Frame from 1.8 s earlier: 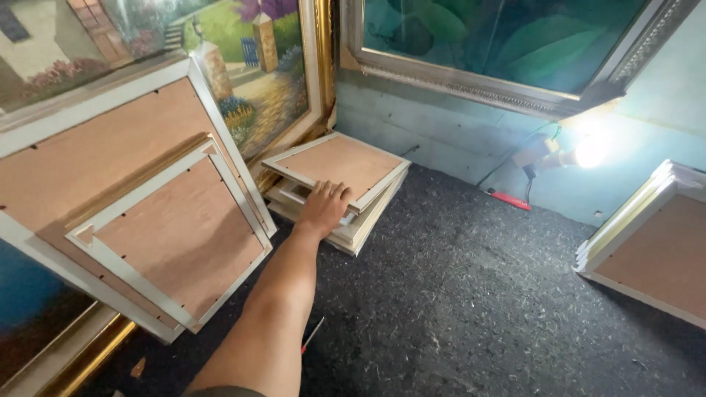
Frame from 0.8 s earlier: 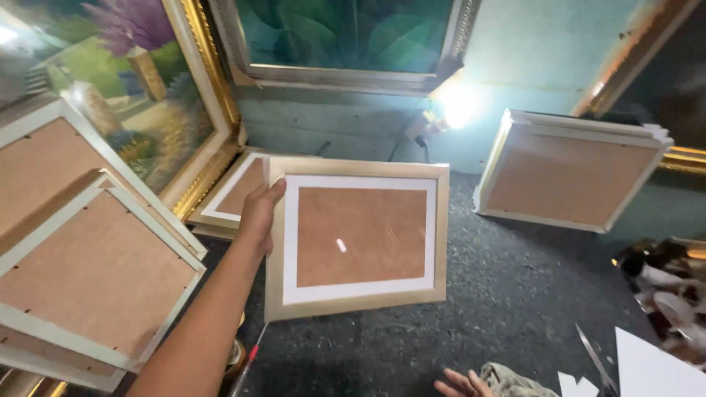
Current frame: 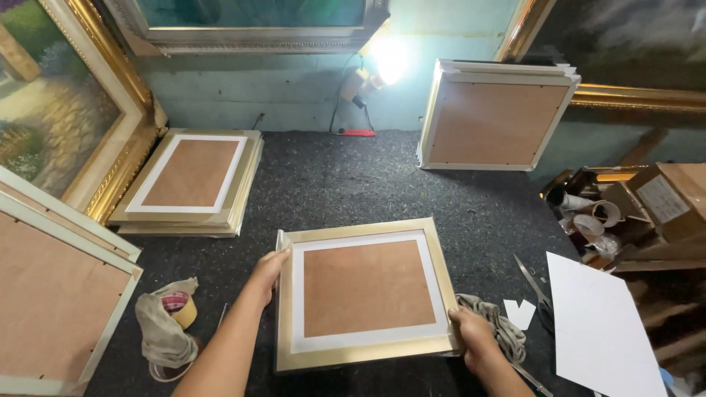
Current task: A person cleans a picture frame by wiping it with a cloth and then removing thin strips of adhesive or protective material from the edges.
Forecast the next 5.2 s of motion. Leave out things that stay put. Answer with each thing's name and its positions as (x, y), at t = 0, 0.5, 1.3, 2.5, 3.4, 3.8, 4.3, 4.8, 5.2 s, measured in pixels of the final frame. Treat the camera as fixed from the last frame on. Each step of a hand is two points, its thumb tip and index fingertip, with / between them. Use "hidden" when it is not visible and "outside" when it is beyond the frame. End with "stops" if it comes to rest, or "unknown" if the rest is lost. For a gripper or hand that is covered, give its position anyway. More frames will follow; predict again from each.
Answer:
gold picture frame with white mat: (366, 290) (368, 278) (367, 274) (367, 274) (380, 273) stops
grey wiping cloth: (494, 326) (494, 326) (494, 326) (494, 326) (344, 300) (456, 319) (315, 285) (449, 265) (367, 232)
left hand: (289, 251)/(292, 253) (282, 287)/(274, 281) (287, 300)/(277, 295) (286, 312)/(279, 313) (308, 249)/(331, 245) (315, 259)/(325, 249) (288, 261)/(329, 250) (281, 257)/(327, 252) (273, 256)/(326, 244)
right hand: (450, 311)/(445, 307) (451, 296)/(449, 302) (451, 300)/(452, 301) (451, 301)/(455, 299) (329, 315)/(325, 284) (455, 290)/(473, 276) (306, 299)/(294, 271) (472, 236)/(467, 225) (347, 246)/(346, 225)

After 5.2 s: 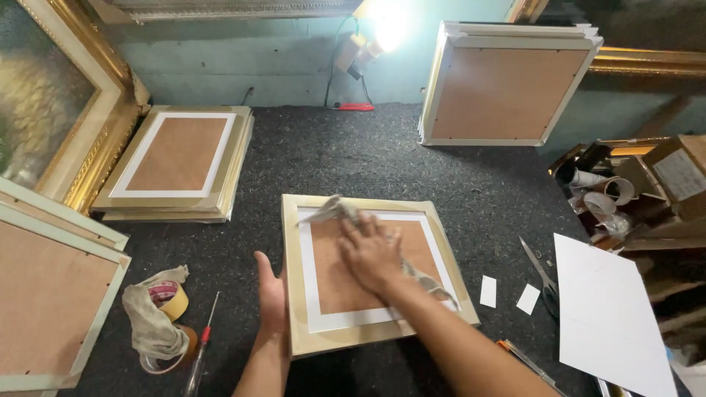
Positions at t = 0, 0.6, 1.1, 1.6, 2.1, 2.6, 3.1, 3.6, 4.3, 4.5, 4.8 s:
gold picture frame with white mat: (373, 267) (370, 260) (369, 255) (363, 255) (359, 253) (364, 255) (355, 253) (361, 253) (367, 253) (363, 262) (365, 262)
grey wiping cloth: (359, 232) (331, 192) (413, 198) (351, 250) (377, 258) (292, 213) (414, 273) (303, 354) (313, 297) (429, 287) (327, 286)
left hand: (261, 249)/(319, 233) (269, 243)/(316, 241) (283, 244)/(323, 241) (276, 235)/(318, 233) (250, 228)/(295, 219) (275, 232)/(300, 227) (289, 235)/(313, 225) (293, 232)/(321, 235) (298, 245)/(315, 244) (301, 241)/(322, 237) (295, 246)/(317, 245)
right hand: (341, 236)/(341, 212) (326, 201)/(328, 183) (425, 208)/(425, 206) (338, 219)/(364, 210) (375, 238)/(374, 225) (280, 221)/(286, 177) (411, 262)/(413, 250) (288, 341)/(290, 325) (317, 314)/(308, 281) (433, 282)/(439, 257) (314, 302)/(323, 262)

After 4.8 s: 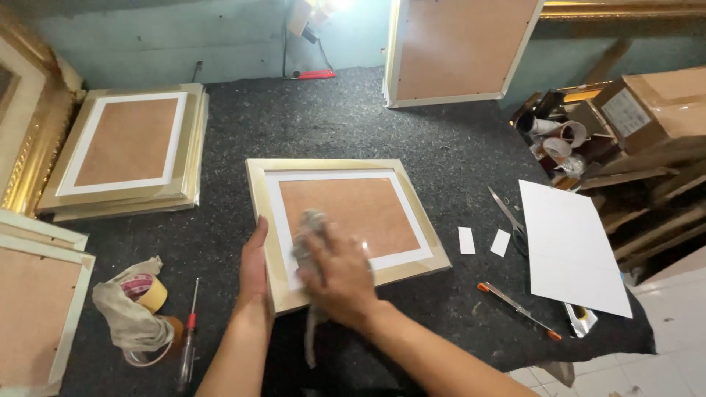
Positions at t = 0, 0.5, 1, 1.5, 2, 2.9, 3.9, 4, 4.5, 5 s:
gold picture frame with white mat: (344, 224) (337, 220) (339, 220) (334, 215) (340, 224) (333, 214) (339, 223) (341, 225) (337, 224) (367, 221)
grey wiping cloth: (309, 251) (410, 217) (329, 197) (301, 183) (272, 260) (383, 174) (317, 247) (294, 275) (414, 245) (303, 124)
left hand: (271, 216)/(294, 214) (261, 214)/(297, 211) (248, 222)/(293, 217) (251, 215)/(288, 211) (220, 239)/(277, 227) (241, 214)/(285, 215) (271, 227)/(288, 227) (272, 233)/(286, 233) (270, 221)/(273, 215) (295, 228)/(303, 211)
right hand: (298, 269)/(302, 230) (398, 214)/(419, 188) (317, 207)/(320, 180) (287, 196)/(292, 167) (276, 288)/(254, 278) (380, 159)/(388, 145) (324, 276)/(303, 243) (283, 307)/(274, 288) (415, 244)/(408, 232) (273, 109)/(268, 105)

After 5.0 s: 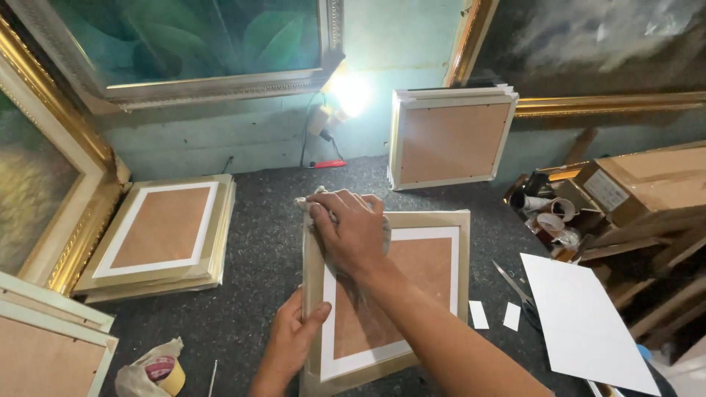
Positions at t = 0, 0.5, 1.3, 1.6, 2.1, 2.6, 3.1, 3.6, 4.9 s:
gold picture frame with white mat: (388, 296) (383, 299) (412, 241) (393, 256) (357, 251) (393, 218) (376, 249) (369, 258) (355, 239)
grey wiping cloth: (336, 215) (470, 236) (466, 173) (383, 177) (460, 188) (448, 166) (409, 197) (445, 219) (421, 184)
left hand: (326, 303)/(330, 288) (310, 311)/(312, 293) (290, 316)/(300, 294) (323, 212)/(349, 205) (259, 220)/(285, 239) (249, 257)/(321, 239) (293, 220)/(310, 221) (255, 254)/(282, 255) (276, 221)/(295, 224)
right hand: (315, 205)/(308, 201) (493, 206)/(478, 218) (499, 112)/(479, 150) (391, 147)/(391, 178) (482, 150)/(466, 169) (479, 113)/(460, 153) (401, 185)/(408, 204) (481, 179)/(457, 191) (446, 148)/(413, 161)

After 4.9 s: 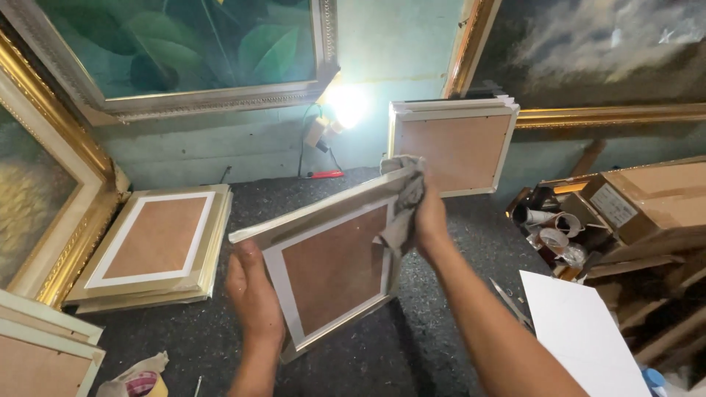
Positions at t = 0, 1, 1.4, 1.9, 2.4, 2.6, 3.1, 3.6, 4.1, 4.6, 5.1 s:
gold picture frame with white mat: (331, 262) (324, 284) (347, 280) (313, 304) (338, 324) (332, 326) (338, 320) (341, 311) (332, 314) (335, 318) (337, 317)
grey wiping cloth: (404, 204) (410, 228) (361, 229) (422, 262) (349, 315) (402, 297) (316, 293) (267, 291) (364, 241) (379, 292) (306, 386)
left hand: (245, 245)/(267, 246) (222, 265)/(241, 253) (258, 255)/(276, 269) (236, 294)/(236, 280) (243, 319)/(271, 312) (245, 321)/(281, 315) (246, 319)/(281, 318) (248, 312)/(282, 304) (247, 308)/(282, 304) (251, 313)/(283, 310) (252, 314)/(280, 308)
right hand: (428, 167)/(396, 180) (416, 203)/(421, 225) (335, 225)/(335, 226) (445, 227)/(430, 233) (341, 327)/(335, 306) (389, 296)/(394, 279) (287, 295)/(289, 286) (238, 308)/(239, 291) (354, 242)/(364, 231) (369, 297)/(370, 283) outside/(287, 377)

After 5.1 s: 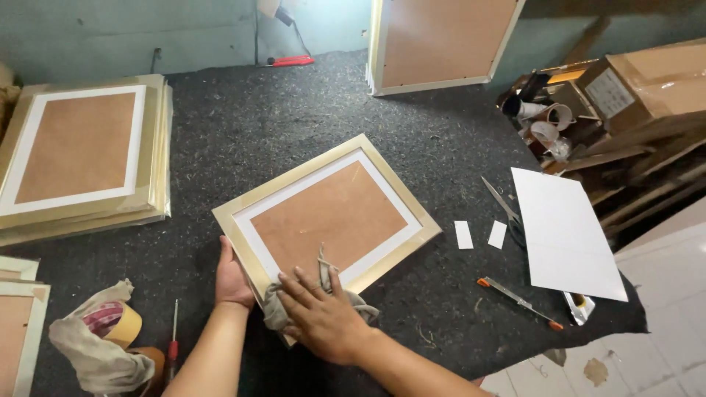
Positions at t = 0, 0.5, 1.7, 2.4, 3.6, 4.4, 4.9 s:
gold picture frame with white mat: (327, 228) (341, 240) (355, 249) stops
grey wiping cloth: (303, 303) (494, 232) (574, 243) stops
clear plastic strip: hidden hidden (260, 278) (308, 269) (337, 276) (305, 283) (312, 276)
clear plastic strip: hidden hidden (434, 218) (420, 219) (335, 278) (322, 278) (329, 276)
clear plastic strip: hidden hidden (379, 312) (379, 312) (391, 297) (399, 269) (361, 149)
left hand: (227, 232)/(259, 224) (239, 228)/(268, 226) (277, 325)/(267, 321) (338, 305)/(328, 297) (358, 305)/(360, 292) (333, 292)/(336, 292) (344, 292)/(347, 291)
right hand: (285, 330)/(280, 295) (481, 219)/(478, 203) (456, 260)/(458, 248) (430, 256)/(426, 240) (453, 293)/(443, 278) (421, 230)/(419, 231) (429, 128)/(423, 119)

